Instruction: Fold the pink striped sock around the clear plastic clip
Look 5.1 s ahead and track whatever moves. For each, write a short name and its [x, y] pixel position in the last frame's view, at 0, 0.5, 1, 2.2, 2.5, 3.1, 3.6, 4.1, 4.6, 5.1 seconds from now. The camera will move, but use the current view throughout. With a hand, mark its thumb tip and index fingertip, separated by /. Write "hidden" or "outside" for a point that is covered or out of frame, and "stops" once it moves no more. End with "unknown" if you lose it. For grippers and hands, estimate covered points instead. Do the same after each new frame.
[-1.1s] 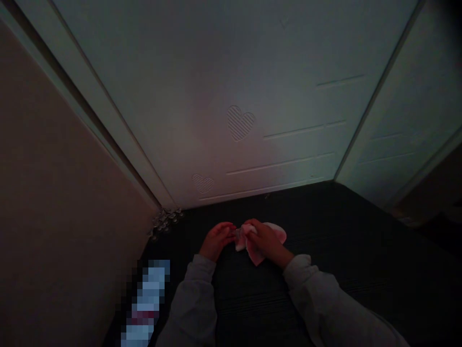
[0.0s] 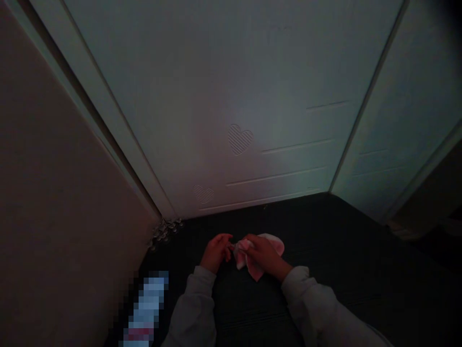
right hand: [243, 244]/[242, 251] [242, 242]/[240, 248] [242, 243]/[240, 249] [242, 242]/[241, 248] [241, 242]/[241, 249] [242, 243]/[241, 249] [241, 243]/[241, 249] [243, 241]/[242, 247] [247, 242]/[242, 241] [244, 244]/[247, 249]

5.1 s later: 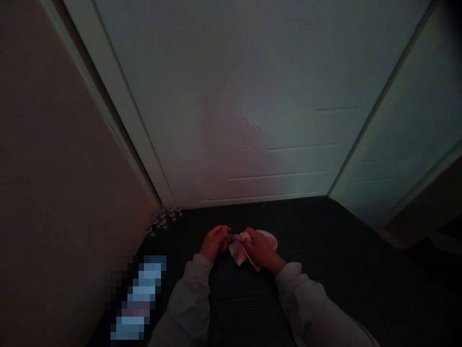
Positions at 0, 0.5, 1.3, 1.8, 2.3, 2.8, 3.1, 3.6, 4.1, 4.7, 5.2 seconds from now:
pink and white striped cloth: [250, 248] [252, 246] [253, 247] [253, 248] [251, 245] [250, 246] [248, 243] [241, 237] stops
left hand: [226, 226]/[230, 230] [226, 226]/[230, 230] [231, 231]/[231, 234] [231, 232]/[231, 232] [227, 228]/[226, 230] [226, 227]/[226, 230] [225, 228]/[224, 229] [225, 228]/[223, 228] [227, 230]/[224, 229] [229, 232]/[231, 233] [232, 237]/[232, 232]
right hand: [241, 237]/[243, 242] [244, 235]/[241, 237] [243, 236]/[240, 237] [243, 236]/[241, 238] [244, 232]/[241, 232] [248, 230]/[245, 223] [249, 228]/[250, 229] [244, 231]/[243, 220] [242, 231]/[241, 229] [241, 235]/[237, 234] [241, 232]/[238, 235]

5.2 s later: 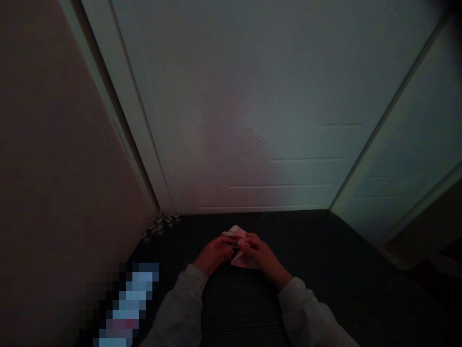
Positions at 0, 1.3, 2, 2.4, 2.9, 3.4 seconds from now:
pink and white striped cloth: [243, 247] hidden [244, 251] [251, 251] [249, 252] hidden

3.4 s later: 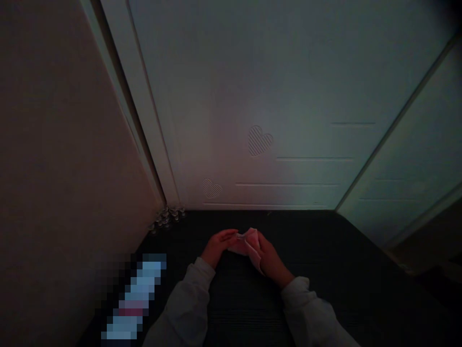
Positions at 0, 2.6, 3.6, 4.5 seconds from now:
small clear stemmed glass (clip): [239, 237] [235, 228] [240, 238] [240, 238]
left hand: [237, 239]/[238, 232] [225, 229]/[225, 227] [236, 238]/[236, 237] [237, 238]/[238, 234]

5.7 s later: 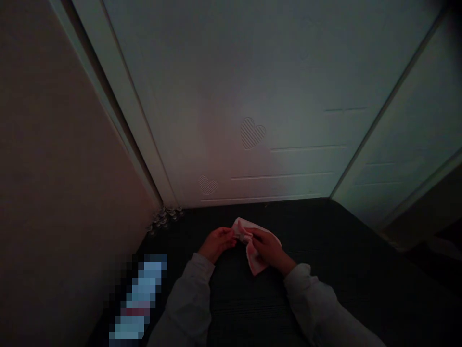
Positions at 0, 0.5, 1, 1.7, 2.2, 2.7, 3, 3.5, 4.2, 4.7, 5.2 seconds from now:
right hand: [251, 239]/[241, 230] [253, 244]/[239, 233] [251, 241]/[245, 245] [249, 241]/[243, 241] [247, 237]/[245, 246] [247, 237]/[248, 239] [246, 240]/[242, 239] [247, 243]/[245, 245] [249, 243]/[245, 246] [248, 243]/[240, 241] [251, 242]/[240, 237]

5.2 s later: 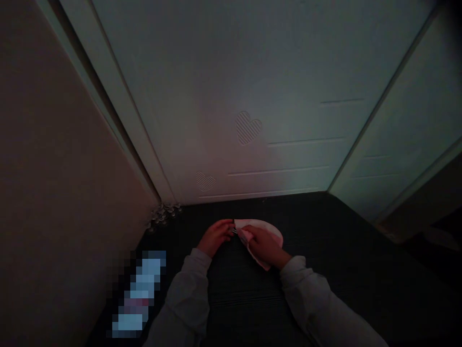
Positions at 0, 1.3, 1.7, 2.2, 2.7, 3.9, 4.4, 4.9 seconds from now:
pink and white striped cloth: [259, 239] [259, 239] [256, 233] [255, 235] [254, 247] [263, 246] stops
small clear stemmed glass (clip): [235, 230] [236, 233] [237, 225] [243, 224] [241, 224] [239, 232] [244, 234] [237, 229]
left hand: [230, 226]/[232, 222] [230, 226]/[232, 227] [229, 228]/[226, 224] [243, 234]/[239, 223] [243, 234]/[241, 222] [245, 234]/[242, 232] [251, 243]/[250, 235] [242, 232]/[239, 226]
right hand: [248, 236]/[237, 232] [247, 235]/[245, 240] [252, 221]/[246, 221] [252, 218]/[242, 219] [246, 229]/[239, 220] [242, 236]/[238, 238] [243, 235]/[239, 237] [247, 229]/[248, 231]

